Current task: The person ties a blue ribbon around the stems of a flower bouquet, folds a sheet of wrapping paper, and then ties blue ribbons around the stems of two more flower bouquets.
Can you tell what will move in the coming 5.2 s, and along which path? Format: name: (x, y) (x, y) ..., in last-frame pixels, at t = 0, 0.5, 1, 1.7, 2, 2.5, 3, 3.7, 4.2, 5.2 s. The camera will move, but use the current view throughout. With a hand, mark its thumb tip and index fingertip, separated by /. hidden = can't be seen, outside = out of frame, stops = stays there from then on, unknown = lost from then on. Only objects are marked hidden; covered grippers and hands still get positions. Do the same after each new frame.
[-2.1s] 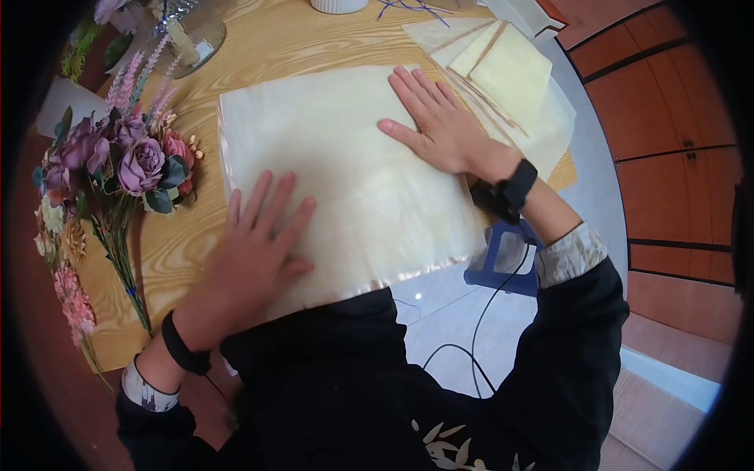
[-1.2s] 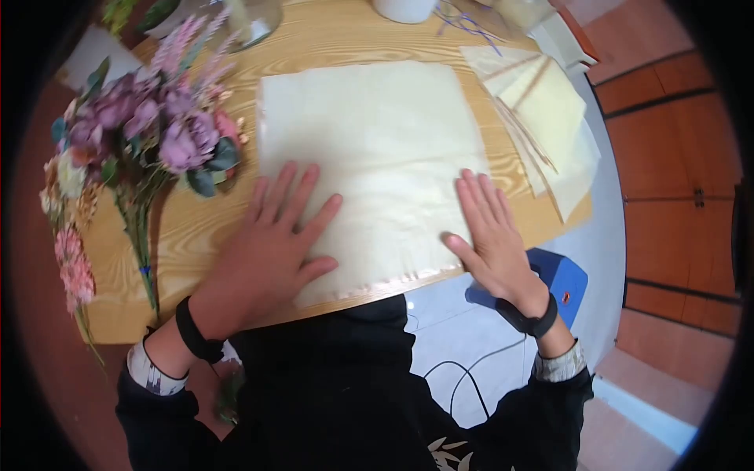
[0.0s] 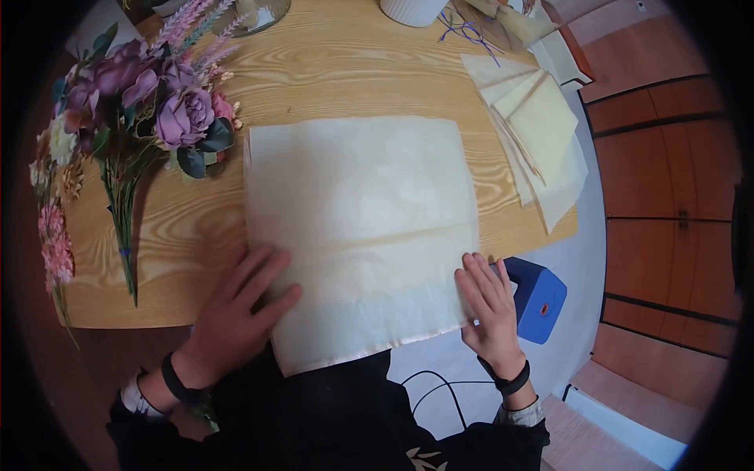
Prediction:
cream wrapping paper sheet: (363, 238) (393, 242) (362, 224) (337, 210) (315, 224) (329, 230) (388, 241) (482, 258) (566, 132) (538, 94)
purple, pink and orange bouquet: (141, 124) (141, 124) (141, 124) (141, 124) (141, 124) (141, 124) (141, 124) (141, 124) (141, 124) (158, 91)
left hand: (265, 311)/(295, 292) (248, 274)/(259, 258) (265, 215)/(254, 217) (373, 330)/(390, 272) (328, 329)/(316, 261) (272, 319)/(253, 247) (314, 336)/(332, 286) (357, 346)/(387, 328) (321, 313)/(330, 295) (150, 246)/(144, 212)
right hand: (472, 317)/(462, 267) (494, 283)/(502, 262) (466, 224)/(477, 237) (457, 215)/(469, 230) (449, 220)/(491, 186) (364, 313)/(396, 249) (426, 288)/(450, 240) (468, 283)/(461, 269) (601, 146)/(593, 143) (297, 252)/(279, 217)

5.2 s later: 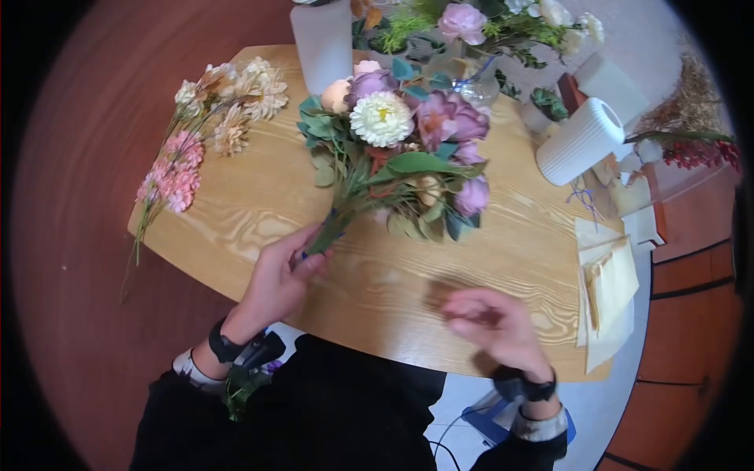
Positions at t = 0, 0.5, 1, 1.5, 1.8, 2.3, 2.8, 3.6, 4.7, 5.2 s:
purple, pink and orange bouquet: (395, 153) (530, 153) (532, 183) (559, 211) (539, 204) (510, 200) (510, 198) (507, 201) (519, 204) (519, 204)
blue ribbon: (306, 253) (456, 275) (453, 268) (464, 270) (468, 274) (450, 268) (459, 276) (464, 285) (449, 300) (441, 291)
left hand: (322, 259)/(329, 230) (459, 264)/(475, 266) (456, 265)/(467, 266) (462, 278)/(469, 272) (462, 290)/(467, 274) (443, 272)/(444, 264) (456, 276)/(462, 265) (455, 264)/(452, 247) (444, 297)/(456, 295) (438, 292)/(452, 282)
right hand: (451, 325)/(450, 298) (499, 228)/(485, 209) (518, 223)/(473, 190) (497, 227)/(496, 217) (486, 222)/(487, 225) (477, 217)/(473, 231) (490, 213)/(481, 221) (487, 215)/(481, 225) (506, 214)/(486, 227) (501, 215)/(482, 227)

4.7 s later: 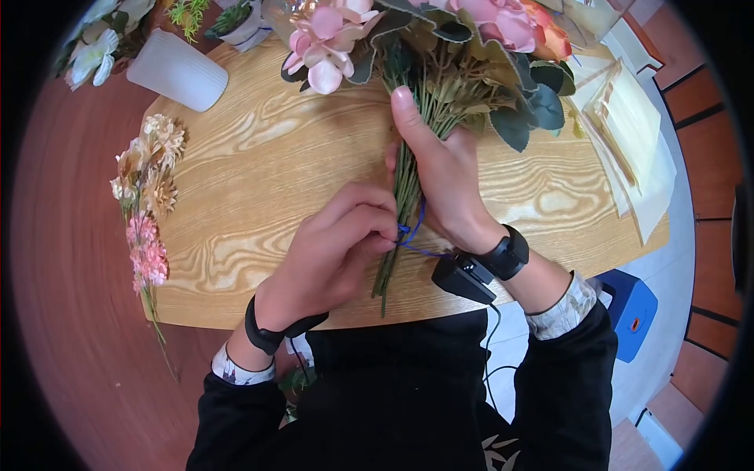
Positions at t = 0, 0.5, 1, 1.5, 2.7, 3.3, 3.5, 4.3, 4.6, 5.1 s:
purple, pink and orange bouquet: (436, 71) (435, 72) (435, 68) (448, 63) (438, 64) (451, 60) (410, 76) (375, 99) (408, 90) (387, 101)
blue ribbon: (406, 233) (393, 225) (389, 237) (401, 211) (419, 213) (234, 374) (302, 175) (538, 64) stops
left hand: (384, 238)/(390, 232) (375, 235)/(381, 216) (379, 333)/(379, 296) (339, 233)/(342, 213) (391, 227)/(404, 201) (202, 366)/(204, 362) (256, 157)/(242, 147) unknown
right hand: (402, 93)/(396, 123) (395, 98)/(392, 125) (394, 96)/(394, 125) (413, 82)/(405, 110) (405, 88)/(402, 106) (414, 81)/(415, 94) (376, 117)/(380, 107) (348, 179)/(351, 174) (355, 169)/(358, 158) (362, 228)/(346, 180)

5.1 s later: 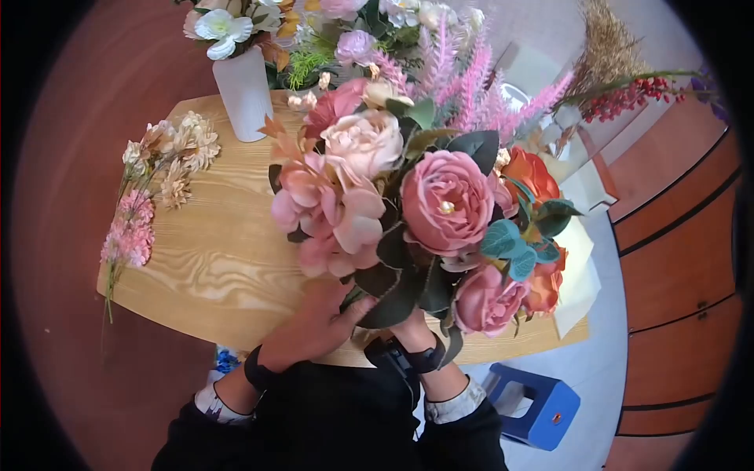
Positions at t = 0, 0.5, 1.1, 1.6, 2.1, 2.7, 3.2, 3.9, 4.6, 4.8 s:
purple, pink and orange bouquet: (418, 212) (415, 226) (273, 234) (89, 163) (129, 183) (123, 180) (131, 184) stops
pink and white bouquet with wrapped stems: (383, 41) (383, 41) (383, 41) (383, 41) (383, 41) (383, 41) (383, 41) (383, 41) (369, 19) (370, 18)
left hand: (371, 303)/(371, 288) (361, 326)/(353, 288) (272, 351)/(276, 339) (120, 230)/(130, 238) (134, 235)/(126, 229) (112, 225)/(111, 222) (110, 233)/(111, 229) (129, 252)/(118, 236) (202, 297)/(201, 288) (203, 298)/(202, 289)
right hand: (371, 282)/(368, 250) (385, 319)/(391, 305) (280, 329)/(279, 309) (244, 310)/(243, 269) (319, 278)/(320, 255) (348, 243)/(344, 251) (361, 226)/(359, 233) (382, 99)/(409, 95) (356, 66)/(379, 48) (352, 63)/(394, 37)

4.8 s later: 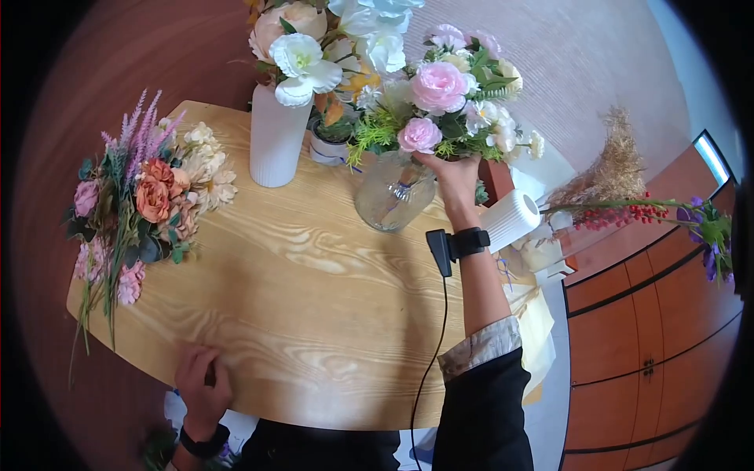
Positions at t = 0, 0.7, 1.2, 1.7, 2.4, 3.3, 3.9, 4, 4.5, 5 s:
pink and white bouquet with wrapped stems: (445, 108) (473, 109) (603, 116) (471, 317) (421, 335) (412, 337) (407, 331) stops
blue ribbon: (403, 186) (418, 179) (515, 137) (403, 386) (372, 401) (378, 404) (369, 402) (362, 399) (363, 403) (359, 410)
left hand: (215, 363)/(216, 356) (214, 365)/(217, 355) (215, 364)/(220, 357) (373, 409)/(367, 378) (368, 422)/(364, 412) (375, 417)/(375, 411) (365, 406)/(368, 392) (355, 401)/(363, 389) (358, 403)/(364, 396) (356, 414)/(369, 407)
right hand: (415, 153)/(454, 132) (461, 145)/(466, 134) (581, 132)/(578, 119) (457, 351)/(466, 337) (376, 420)/(380, 389) (362, 416)/(376, 388) (359, 413)/(366, 392) (359, 413)/(365, 394) (368, 406)/(382, 390) (361, 416)/(373, 396)

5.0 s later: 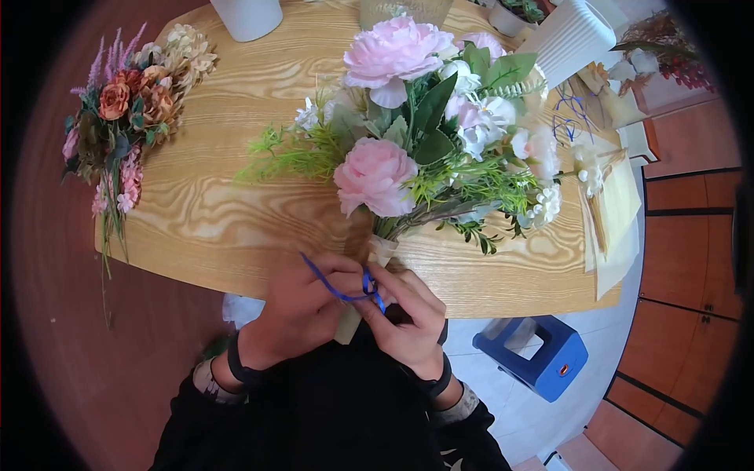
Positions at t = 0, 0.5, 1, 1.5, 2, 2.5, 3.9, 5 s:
pink and white bouquet with wrapped stems: (412, 147) (411, 146) (407, 149) (395, 151) (395, 151) (399, 168) (414, 139) (404, 142)
blue ribbon: (368, 286) (372, 277) (367, 275) (346, 280) (365, 284) (373, 292) hidden hidden
left hand: (350, 291)/(363, 281) (349, 278)/(356, 269) (344, 279)/(351, 275) (266, 291)/(276, 287) (332, 308)/(332, 292) (364, 327)/(358, 321) (353, 282)/(335, 248) (353, 280)/(356, 280)
right hand: (364, 295)/(375, 263) (372, 285)/(383, 265) (374, 287)/(380, 274) (396, 284)/(400, 279) (404, 305)/(418, 290) (381, 300)/(406, 270) unknown

